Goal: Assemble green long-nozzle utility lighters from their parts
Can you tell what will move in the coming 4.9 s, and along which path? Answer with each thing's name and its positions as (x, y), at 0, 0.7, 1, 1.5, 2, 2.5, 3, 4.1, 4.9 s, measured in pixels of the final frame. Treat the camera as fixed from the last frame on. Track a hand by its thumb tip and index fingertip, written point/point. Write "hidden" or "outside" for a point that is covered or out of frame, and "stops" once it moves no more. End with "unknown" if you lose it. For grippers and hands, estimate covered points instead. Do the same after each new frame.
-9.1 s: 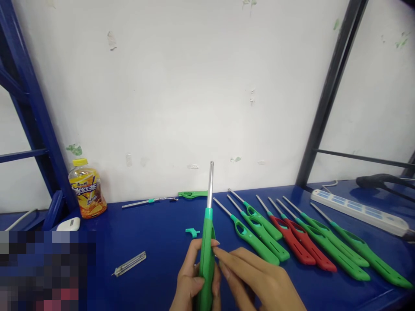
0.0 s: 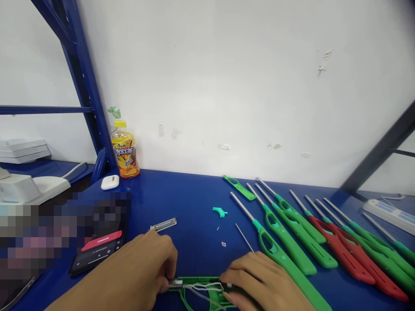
metal nozzle with teal collar and wires: (175, 283) (178, 282) (187, 282) (185, 278) (179, 284) (176, 295) (182, 306) outside outside
open green lighter housing half: (209, 292) (212, 293) (214, 294) (215, 296) (216, 298) (217, 299) (225, 300) (228, 306) (230, 305)
left hand: (153, 283)/(165, 280) (157, 278)/(168, 274) (167, 279)/(178, 270) (170, 274)/(176, 279) (171, 280)/(175, 277) (175, 296)/(178, 292) unknown
right hand: (230, 292)/(222, 283) (230, 293)/(225, 289) (231, 292)/(219, 275) (230, 295)/(222, 287) (233, 286)/(221, 282) (237, 277)/(223, 279) stops

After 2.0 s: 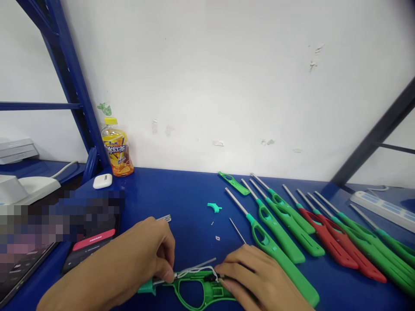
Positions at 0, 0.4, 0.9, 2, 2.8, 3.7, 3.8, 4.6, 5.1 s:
metal nozzle with teal collar and wires: (170, 278) (168, 288) (173, 298) (179, 303) (180, 305) (191, 297) (191, 297) (191, 279) (186, 279)
open green lighter housing half: (207, 289) (209, 291) (218, 290) (220, 296) (222, 295) (224, 294) (224, 294) (228, 286) (229, 283)
left hand: (164, 275)/(169, 271) (169, 290)/(172, 286) unknown
right hand: (225, 278)/(214, 274) (230, 269)/(217, 271) (231, 265)/(217, 271) (231, 269)/(217, 276) (231, 268)/(216, 273) (231, 270)/(215, 273) (230, 271)/(215, 273) (241, 237)/(231, 240) (215, 212)/(212, 197)

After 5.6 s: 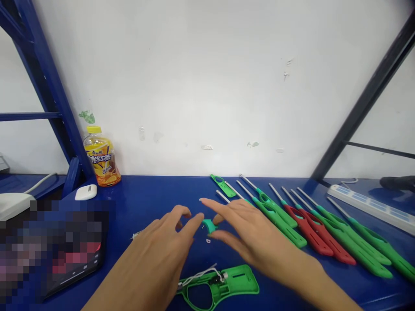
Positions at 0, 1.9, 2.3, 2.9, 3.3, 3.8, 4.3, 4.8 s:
metal nozzle with teal collar and wires: (180, 285) (130, 275) stops
teal plastic trigger: (209, 226) (206, 279) (207, 276) (209, 276) stops
left hand: (176, 244)/(201, 221) (183, 274)/(192, 274) (187, 269)/(200, 266) (189, 266)/(198, 276) (191, 263)/(198, 283) (189, 263)/(196, 280) (188, 265)/(196, 281) (190, 260)/(196, 277)
right hand: (212, 233)/(202, 205) (234, 269)/(232, 285) (235, 266)/(232, 283) (235, 266)/(231, 282) (237, 267)/(231, 285) (238, 263)/(229, 282) (230, 275)/(229, 286) (228, 278)/(230, 287)

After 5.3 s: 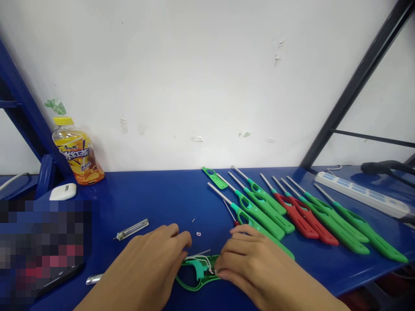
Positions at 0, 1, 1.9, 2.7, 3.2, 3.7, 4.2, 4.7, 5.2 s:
metal nozzle with teal collar and wires: (99, 278) (108, 277) (168, 264) (171, 265) (168, 266) (174, 263) (174, 258) stops
left hand: (174, 248)/(184, 258) (178, 255)/(187, 273) (155, 258)/(168, 262) (150, 271)/(159, 274) (153, 267)/(158, 269) (170, 260)/(161, 265) (158, 263)/(167, 262) (162, 256)/(163, 263) (163, 254)/(165, 263)
right hand: (217, 270)/(220, 282) (215, 270)/(219, 281) (215, 281)/(220, 293) (217, 279)/(218, 294) (217, 281)/(220, 294) (219, 281)/(227, 298) (221, 285)/(226, 295) (221, 277)/(224, 281) (220, 276)/(225, 280)

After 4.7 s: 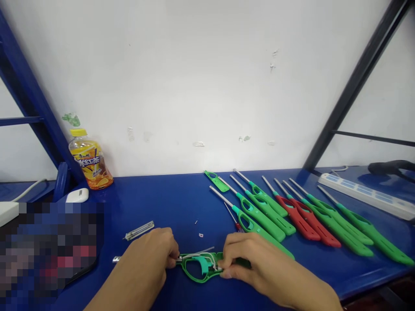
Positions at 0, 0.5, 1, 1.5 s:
metal nozzle with teal collar and wires: (179, 258) (179, 259) (178, 260) (125, 272)
left hand: (167, 257)/(168, 263) (168, 254)/(169, 263) (168, 258)/(171, 270) (185, 253)/(192, 263)

